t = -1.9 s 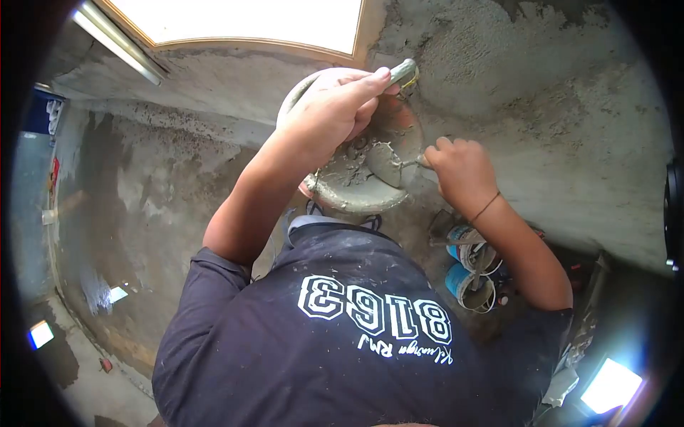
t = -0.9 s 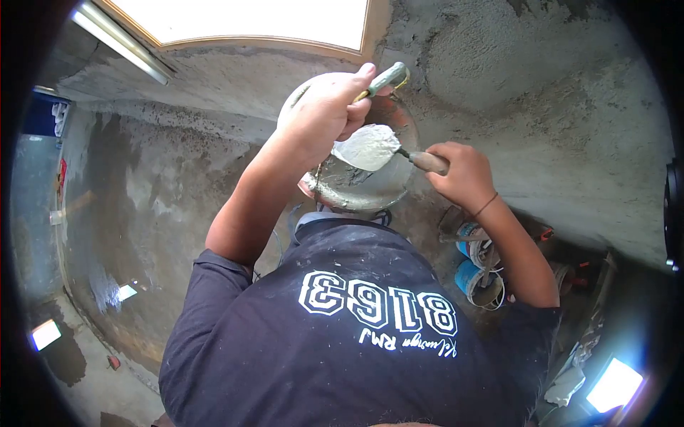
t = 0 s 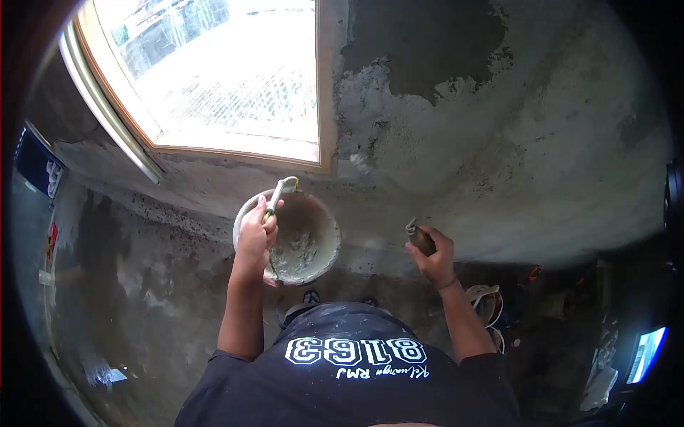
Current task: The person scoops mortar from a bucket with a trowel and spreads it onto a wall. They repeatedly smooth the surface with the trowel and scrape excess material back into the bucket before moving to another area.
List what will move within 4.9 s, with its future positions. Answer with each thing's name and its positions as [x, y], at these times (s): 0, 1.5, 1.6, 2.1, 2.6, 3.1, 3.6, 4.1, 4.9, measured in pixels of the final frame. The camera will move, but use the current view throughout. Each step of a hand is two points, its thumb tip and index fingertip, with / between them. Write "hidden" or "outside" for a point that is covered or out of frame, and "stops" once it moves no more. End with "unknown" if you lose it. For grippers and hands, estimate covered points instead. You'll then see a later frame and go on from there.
masonry trowel with wooden handle: [392, 196] [412, 149] [426, 137] [397, 145] [424, 124] [444, 111] [437, 123] [403, 133] [413, 137]
right hand: [407, 248]/[418, 231] [404, 199]/[397, 196] [417, 186]/[407, 184] [399, 189]/[390, 194] [426, 169]/[411, 174] [445, 160]/[429, 163] [434, 173]/[423, 178] [419, 177]/[414, 181] [418, 180]/[414, 182]

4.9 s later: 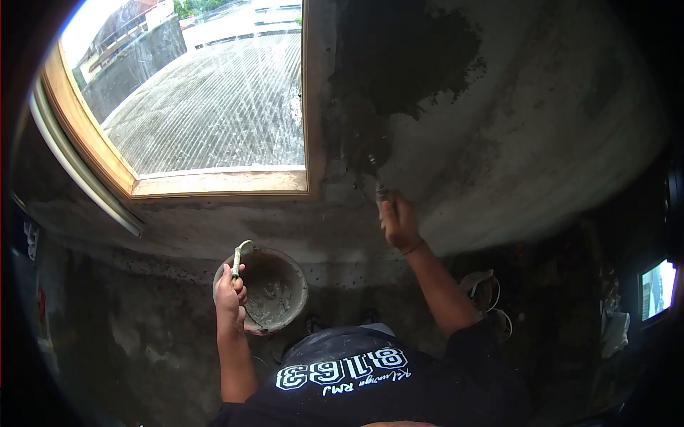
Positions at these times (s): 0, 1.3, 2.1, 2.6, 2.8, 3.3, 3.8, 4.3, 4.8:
masonry trowel with wooden handle: [370, 154] [383, 128] [367, 144] [379, 128] [368, 155] [370, 156] [375, 135] [372, 128] [389, 115]
right hand: [383, 198]/[380, 200] [399, 178]/[394, 183] [389, 189]/[385, 193] [395, 176]/[392, 179] [387, 198]/[385, 200] [383, 199]/[380, 202] [382, 186]/[378, 193] [380, 178]/[375, 182] [392, 171]/[387, 174]

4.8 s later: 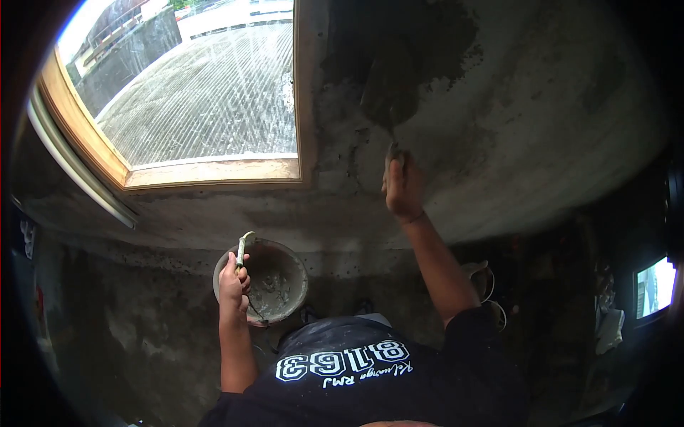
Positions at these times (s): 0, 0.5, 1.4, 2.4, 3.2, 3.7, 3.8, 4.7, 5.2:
masonry trowel with wooden handle: [390, 105] [396, 154] [402, 148] [421, 99] [429, 73] [466, 135] [454, 118] [453, 142] [361, 122]
right hand: [392, 162]/[387, 165] [404, 198]/[401, 198] [415, 193]/[408, 194] [424, 155]/[409, 166] [433, 128]/[422, 136] [462, 182]/[440, 185] [449, 171]/[431, 173] [444, 189]/[423, 191] [379, 169]/[369, 179]

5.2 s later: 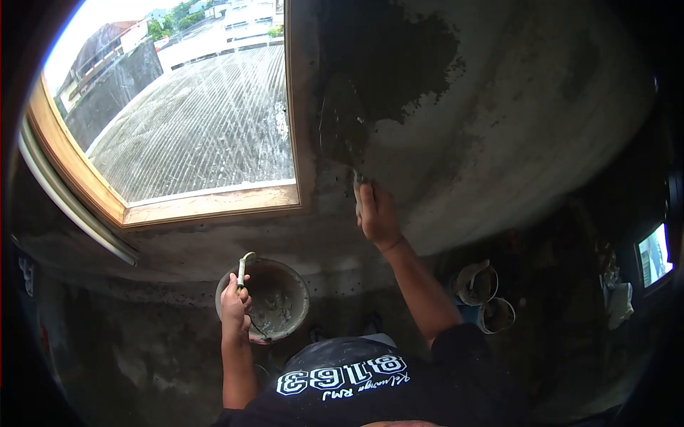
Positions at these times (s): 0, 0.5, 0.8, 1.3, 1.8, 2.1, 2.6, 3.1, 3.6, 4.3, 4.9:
mortar-coated red bucket: [265, 300] [263, 302] [263, 302] [263, 301] [264, 302] [263, 303] [263, 304] [260, 316] [253, 318] [249, 315] [257, 304]
masonry trowel with wooden handle: [345, 141] [340, 151] [373, 119] [379, 105] [384, 101] [346, 165] [356, 162] [336, 269] [288, 301] [276, 312] [325, 276]
left hand: [229, 274]/[247, 278] [229, 275]/[246, 279] [228, 275]/[246, 278] [228, 274]/[245, 279] [230, 274]/[247, 279] [229, 275]/[246, 279] [230, 271]/[248, 275] [235, 286]/[249, 282] [239, 281]/[250, 274] [246, 277]/[257, 272] [235, 281]/[247, 274]
right hand: [367, 183]/[359, 194] [362, 191]/[351, 204] [381, 169]/[366, 185] [382, 153]/[367, 170] [391, 151]/[377, 164] [366, 204]/[362, 213] [373, 203]/[369, 209] [380, 287]/[385, 269] [323, 283]/[321, 282] [313, 300]/[304, 293] [361, 298]/[363, 281]

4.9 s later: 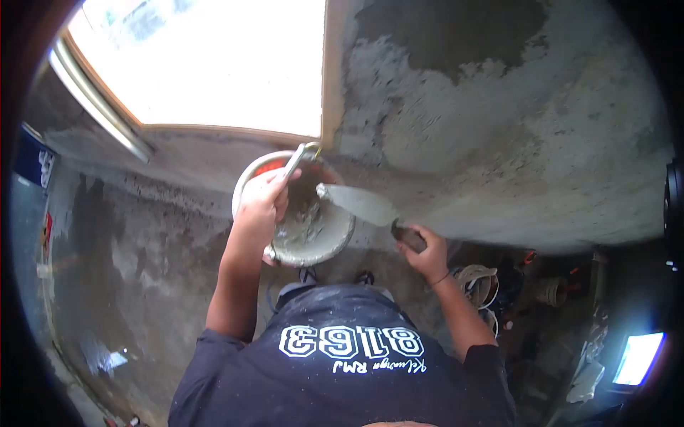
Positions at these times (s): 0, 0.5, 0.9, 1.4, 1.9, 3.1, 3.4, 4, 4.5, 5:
mortar-coated red bucket: [297, 209] [295, 207] [290, 209] [288, 209] [273, 227] [293, 205] [341, 163] [372, 175] [389, 156] [380, 178]
masonry trowel with wooden handle: [372, 209] [375, 193] [387, 164] [419, 111] [429, 89] [420, 100] [444, 84] [447, 93] [441, 103] [433, 79]
left hand: [283, 174]/[299, 173] [265, 173]/[283, 172] [262, 175]/[277, 174] [252, 182]/[264, 182] [240, 204]/[250, 207] [282, 189]/[277, 199] [331, 141]/[321, 153] [381, 145]/[371, 156] [396, 118]/[389, 129] [398, 142]/[395, 156]
right hand: [399, 245]/[408, 229] [394, 234]/[403, 219] [393, 215]/[399, 201] [412, 166]/[413, 159] [425, 133]/[417, 135] [422, 142]/[418, 144] [439, 129]/[433, 131] [447, 139]/[446, 139] [449, 144]/[447, 146] [440, 123]/[442, 124]

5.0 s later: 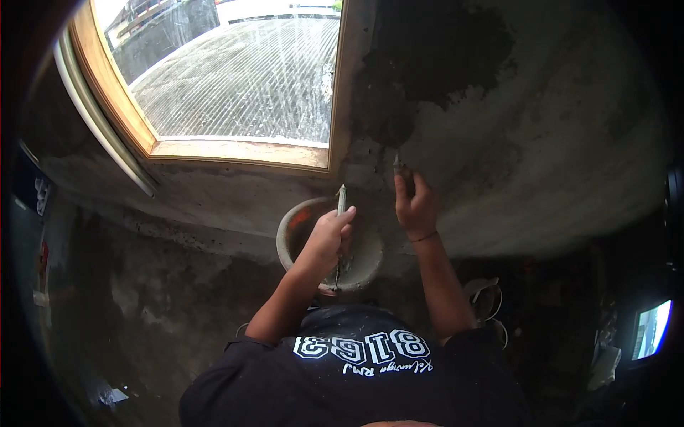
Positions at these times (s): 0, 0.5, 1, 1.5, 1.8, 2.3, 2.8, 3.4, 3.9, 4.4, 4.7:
mortar-coated red bucket: [332, 246] [341, 249] [339, 251] [323, 254] [320, 251] [318, 250] [317, 253] [309, 254] stops
masonry trowel with wooden handle: [389, 125] [405, 137] [391, 149] [390, 112] [386, 162] [403, 106] [404, 117] [387, 104] [378, 161] [391, 102] [381, 152]
left hand: [350, 206]/[348, 220] [355, 217]/[364, 222] [355, 224]/[354, 232] [349, 225]/[346, 233] [345, 225]/[341, 233] [348, 226]/[347, 232] [348, 230]/[344, 235] [339, 231]/[336, 238] [337, 233]/[330, 241] stops
right hand: [398, 177]/[403, 175] [408, 194]/[409, 191] [399, 198]/[404, 193] [397, 160]/[401, 161] [399, 207]/[408, 204] [414, 158]/[423, 158] [389, 187]/[401, 186] [361, 159]/[371, 162] [372, 208]/[378, 208] [390, 155]/[390, 159] [391, 198]/[399, 194]

